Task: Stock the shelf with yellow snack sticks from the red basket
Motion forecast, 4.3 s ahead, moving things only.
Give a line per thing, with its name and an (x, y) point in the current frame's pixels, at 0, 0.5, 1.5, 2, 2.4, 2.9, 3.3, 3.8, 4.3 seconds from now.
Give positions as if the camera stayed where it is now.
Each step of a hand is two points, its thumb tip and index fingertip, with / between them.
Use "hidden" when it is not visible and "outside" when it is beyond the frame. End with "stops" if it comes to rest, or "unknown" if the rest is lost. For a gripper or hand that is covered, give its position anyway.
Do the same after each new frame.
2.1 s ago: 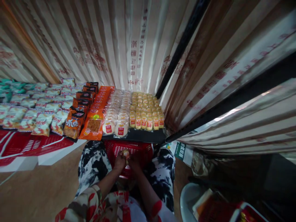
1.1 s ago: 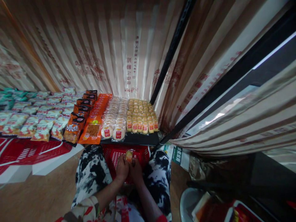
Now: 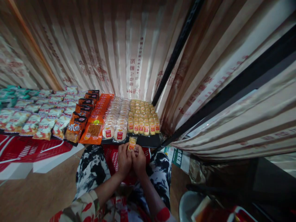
yellow snack packet with red label: (132, 144) (132, 135) (131, 131) (132, 130) stops
left hand: (128, 150)/(129, 144) (128, 145)/(131, 138) (128, 143)/(131, 138) (130, 143)/(133, 136) stops
right hand: (133, 150)/(133, 146) (133, 140)/(133, 136) (134, 135)/(133, 134) (134, 134)/(134, 135) (134, 135)/(133, 136) (135, 137)/(133, 136) (134, 136)/(134, 136) (137, 135)/(136, 130) (137, 135)/(136, 131)

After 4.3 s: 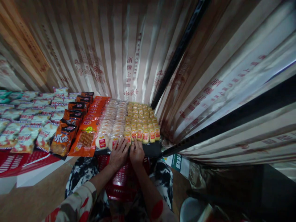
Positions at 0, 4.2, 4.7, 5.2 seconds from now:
yellow snack packet with red label: hidden hidden (124, 174) (130, 167)

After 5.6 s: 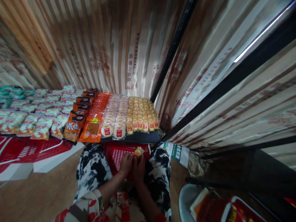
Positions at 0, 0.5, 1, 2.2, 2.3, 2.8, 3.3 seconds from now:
yellow snack packet with red label: (138, 153) (138, 142) (138, 132) (136, 129) (136, 129) (136, 127) hidden
left hand: (130, 155)/(133, 157) (133, 148)/(136, 146) (134, 138)/(136, 135) (131, 139)/(134, 132) (131, 139)/(134, 133) (132, 137)/(137, 129) (134, 136)/(137, 128)
right hand: (136, 157)/(140, 153) (139, 148)/(140, 144) (137, 137)/(140, 133) (137, 133)/(138, 131) stops

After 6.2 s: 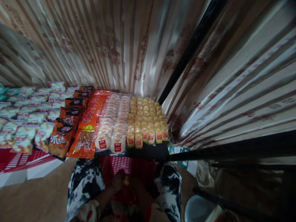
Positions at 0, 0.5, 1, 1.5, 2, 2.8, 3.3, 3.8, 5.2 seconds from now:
yellow snack packet with red label: hidden hidden (127, 175) (137, 168) (142, 165) (149, 145) (146, 139) (145, 138) (142, 137)

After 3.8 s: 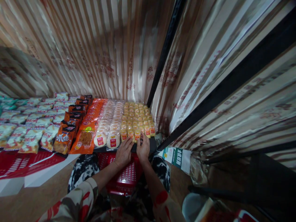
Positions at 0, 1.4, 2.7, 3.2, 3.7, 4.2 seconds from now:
left hand: (128, 151)/(135, 143) (137, 143)/(139, 133) (137, 143)/(139, 134) (135, 143)/(137, 134) (131, 144)/(128, 134) (130, 142)/(129, 132)
right hand: (139, 139)/(141, 132) (143, 140)/(140, 134) (142, 134)/(145, 127) (138, 135)/(141, 127) stops

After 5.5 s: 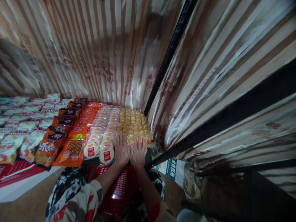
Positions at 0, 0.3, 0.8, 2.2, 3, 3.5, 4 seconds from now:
left hand: (128, 144)/(125, 134) (128, 144)/(126, 134) (134, 147)/(133, 137) stops
right hand: (132, 145)/(135, 137) (136, 145)/(139, 136) (134, 124)/(137, 120) (128, 126)/(129, 120) (118, 124)/(119, 118) (121, 120)/(123, 115) (124, 119)/(125, 115)

